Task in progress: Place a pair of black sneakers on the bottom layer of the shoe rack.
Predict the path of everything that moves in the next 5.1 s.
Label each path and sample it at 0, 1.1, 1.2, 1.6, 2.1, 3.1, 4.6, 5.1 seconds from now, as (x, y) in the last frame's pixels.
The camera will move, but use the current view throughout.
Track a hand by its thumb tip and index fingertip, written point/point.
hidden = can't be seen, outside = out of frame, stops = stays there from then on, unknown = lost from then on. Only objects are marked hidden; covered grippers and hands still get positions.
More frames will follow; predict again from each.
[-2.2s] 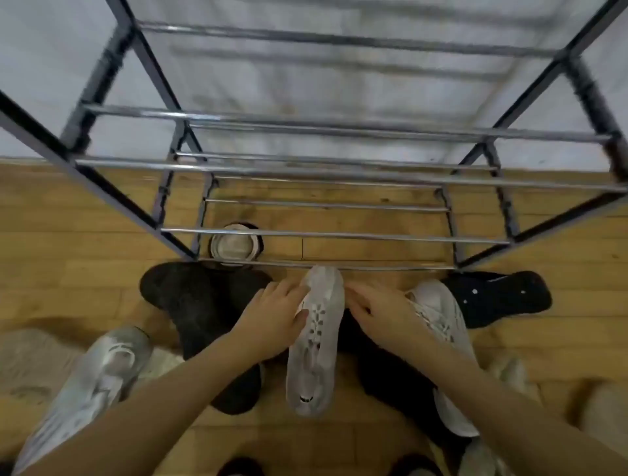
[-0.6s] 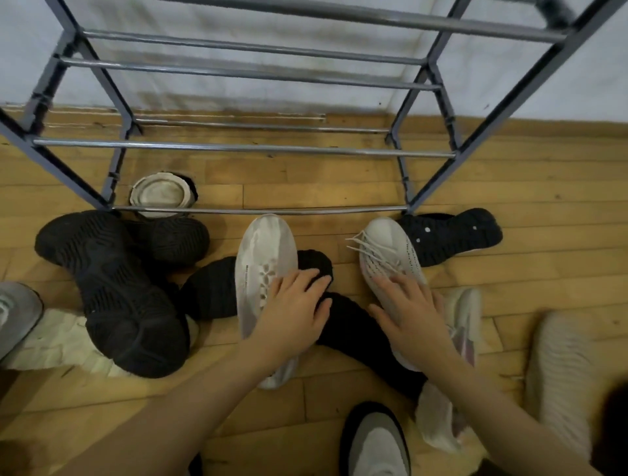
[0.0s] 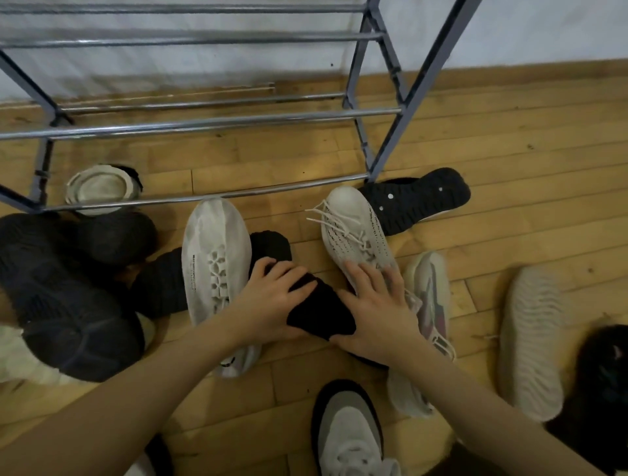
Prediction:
black sneaker with grey mesh pattern: (324, 312) (170, 284) (173, 281) (176, 265) (145, 267) (179, 290) (191, 314) (191, 314)
black sneaker with red tabs: (59, 299) (59, 299) (59, 299) (59, 299) (59, 299) (59, 299) (52, 297) outside
left hand: (303, 337)/(308, 287) (114, 327)/(107, 285) (111, 314)/(102, 276) (121, 289)/(132, 260) (47, 306)/(59, 266) (136, 297)/(132, 267) outside outside
right hand: (331, 340)/(341, 300) (184, 310)/(172, 279) (193, 295)/(181, 267) (169, 256)/(162, 235) (127, 258)/(132, 224) (164, 293)/(158, 264) (23, 270)/(30, 206) outside

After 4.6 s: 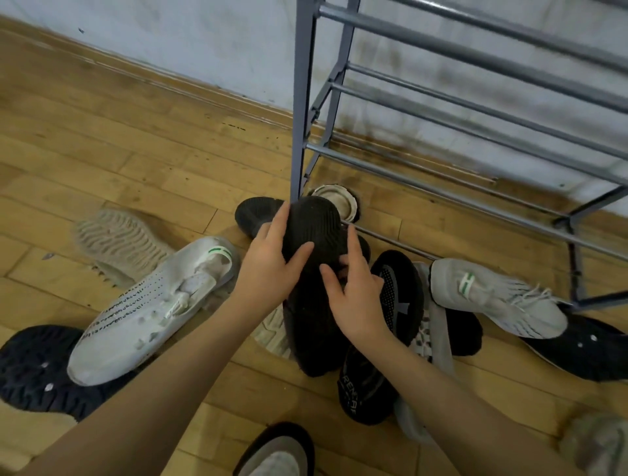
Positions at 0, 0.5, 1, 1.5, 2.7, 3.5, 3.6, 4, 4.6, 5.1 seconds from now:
black sneaker with red tabs: (314, 285) (361, 324) (383, 275) (346, 286) (292, 327) stops
black sneaker with red tabs: (270, 218) (270, 218) (270, 218) (270, 218) (270, 218) (318, 222) (320, 220) (327, 223) (409, 228) (485, 347)
left hand: (311, 242)/(285, 197) (341, 259)/(341, 196) (365, 277)/(373, 245) (329, 276)/(317, 246) (300, 278)/(290, 251) (318, 234)/(320, 210) (320, 233)/(322, 219) (323, 235)/(324, 221) (368, 239)/(366, 206) (404, 328)/(410, 299)
right hand: (323, 261)/(355, 220) (390, 252)/(402, 204) (364, 306)/(378, 255) (356, 292)/(366, 262) (333, 262)/(330, 244) (326, 273)/(343, 229) (327, 267)/(340, 231) (341, 247)/(341, 230) (396, 251)/(397, 230) (433, 355)/(445, 318)

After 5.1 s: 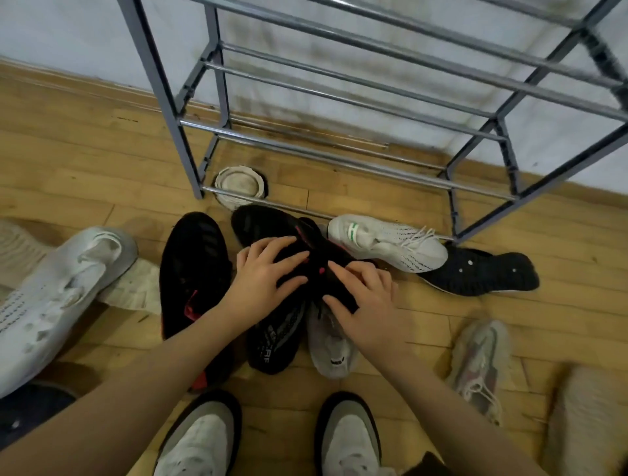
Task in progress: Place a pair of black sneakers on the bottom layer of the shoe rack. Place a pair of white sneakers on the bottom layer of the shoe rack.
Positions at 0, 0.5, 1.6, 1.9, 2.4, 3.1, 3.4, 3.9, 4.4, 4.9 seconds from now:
black sneaker with red tabs: (194, 294) (194, 294) (179, 279) (180, 283) (196, 224) (251, 143) (254, 151) stops
black sneaker with red tabs: (306, 255) (294, 249) (256, 267) (259, 271) (272, 236) (304, 151) (302, 155) (300, 153) (298, 163) (298, 163)
left hand: (302, 278)/(306, 253) (239, 299)/(213, 257) (209, 341)/(190, 289) (204, 348)/(201, 299) (219, 275)/(215, 243) (265, 183)/(263, 160) (258, 201)/(261, 168) (260, 196)/(264, 172) (237, 198)/(236, 172) (92, 250)/(80, 222)
right hand: (325, 295)/(332, 262) (294, 279)/(292, 239) (261, 317)/(258, 272) (275, 337)/(253, 293) (260, 291)/(257, 259) (284, 182)/(288, 162) (278, 197)/(288, 170) (270, 195)/(276, 172) (263, 196)/(267, 175) (128, 230)/(133, 208)

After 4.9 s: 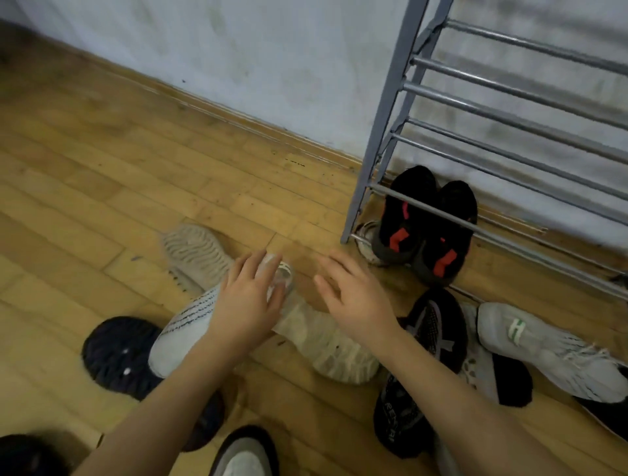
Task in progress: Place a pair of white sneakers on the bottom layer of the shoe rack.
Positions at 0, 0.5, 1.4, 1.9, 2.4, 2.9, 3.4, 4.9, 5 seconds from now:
white sneaker with green tab and loose laces: (551, 351) (551, 351) (551, 351) (551, 351) (551, 351) (551, 351) (551, 351) (550, 331) (540, 334)
white sneaker with green tab and tongue label: (214, 319) (235, 317) (402, 354) (436, 381) (440, 382) (542, 428) outside outside outside
left hand: (282, 281)/(277, 253) (235, 278)/(243, 259) (471, 334)/(468, 327) (518, 393)/(494, 363) (456, 381)/(435, 329) (561, 411)/(548, 355) (620, 465)/outside (565, 369)/(568, 333) (560, 378)/(556, 339)
right hand: (317, 273)/(317, 252) (263, 271)/(261, 256) (497, 364)/(492, 348) (528, 418)/(518, 402) (502, 387)/(488, 360) (598, 466)/(591, 435) outside (617, 365)/(625, 345) (606, 366)/(611, 345)

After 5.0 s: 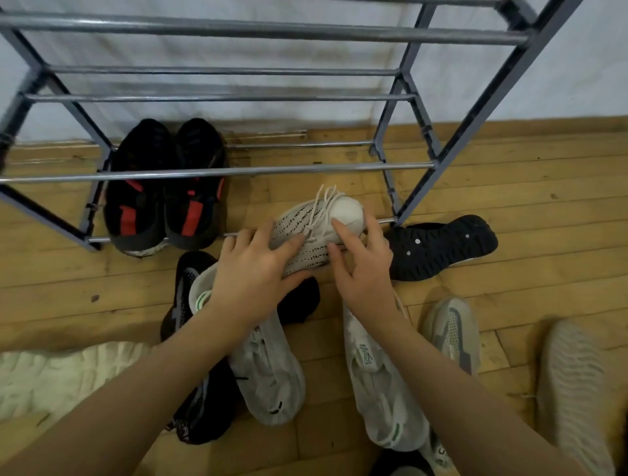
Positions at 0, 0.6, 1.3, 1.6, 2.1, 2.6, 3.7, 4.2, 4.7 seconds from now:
white sneaker with green tab and loose laces: (280, 245) (260, 316) (274, 330) (270, 330) (292, 323) (271, 289) (262, 188) (259, 178) (262, 175)
white sneaker with green tab and tongue label: (383, 373) (383, 373) (381, 366) (381, 368) (380, 359) (365, 317) (316, 179) (306, 174) (307, 172)
left hand: (303, 277)/(294, 241) (293, 334)/(273, 281) (301, 436)/(302, 350) (279, 413)/(288, 358) (302, 409)/(309, 361) (292, 389)/(295, 347) (281, 231)/(280, 207) (274, 232)/(277, 197) (275, 225)/(279, 201)
right hand: (330, 244)/(333, 221) (303, 311)/(299, 283) (346, 417)/(360, 351) (373, 394)/(357, 357) (366, 430)/(366, 372) (343, 379)/(345, 341) (299, 222)/(302, 206) (293, 222)/(293, 192) (300, 220)/(293, 195)

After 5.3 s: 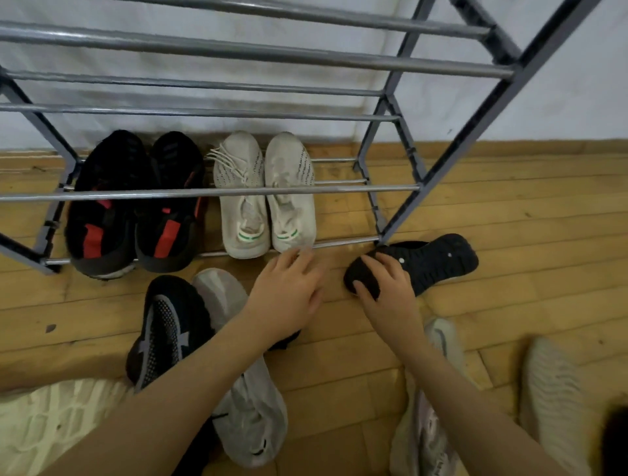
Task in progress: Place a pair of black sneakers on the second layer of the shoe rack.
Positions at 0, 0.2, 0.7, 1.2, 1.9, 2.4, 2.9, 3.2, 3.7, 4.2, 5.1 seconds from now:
white sneaker with black heel mark: (245, 378) (245, 378) (245, 378) (245, 378) (245, 378) (245, 378) (245, 378) (245, 378) (249, 357) (245, 375) (222, 458)
black sneaker with grey mesh pattern: (172, 358) (172, 358) (172, 358) (172, 358) (172, 358) (172, 358) (172, 358) (174, 383) (115, 378) (107, 380) (107, 380)
black sneaker with white midsole and green accents: (414, 265) (414, 265) (417, 265) (389, 279) (316, 379) (333, 352) (331, 346) stops
left hand: (318, 291)/(321, 267) (356, 298)/(358, 265) (383, 297)/(385, 261) (375, 295)/(360, 267) (273, 303)/(271, 284) (296, 296)/(299, 263) (202, 347)/(184, 299) (212, 353)/(179, 294) (152, 344)/(119, 287) (170, 319)/(174, 282) (219, 316)/(223, 295)
right hand: (357, 282)/(363, 256) (390, 298)/(399, 264) (400, 298)/(407, 267) (397, 295)/(395, 275) (348, 338)/(333, 306) (322, 344)/(329, 308) (251, 354)/(255, 313) (229, 324)/(234, 282) (216, 310)/(203, 275) (216, 325)/(200, 292) (260, 324)/(261, 298)

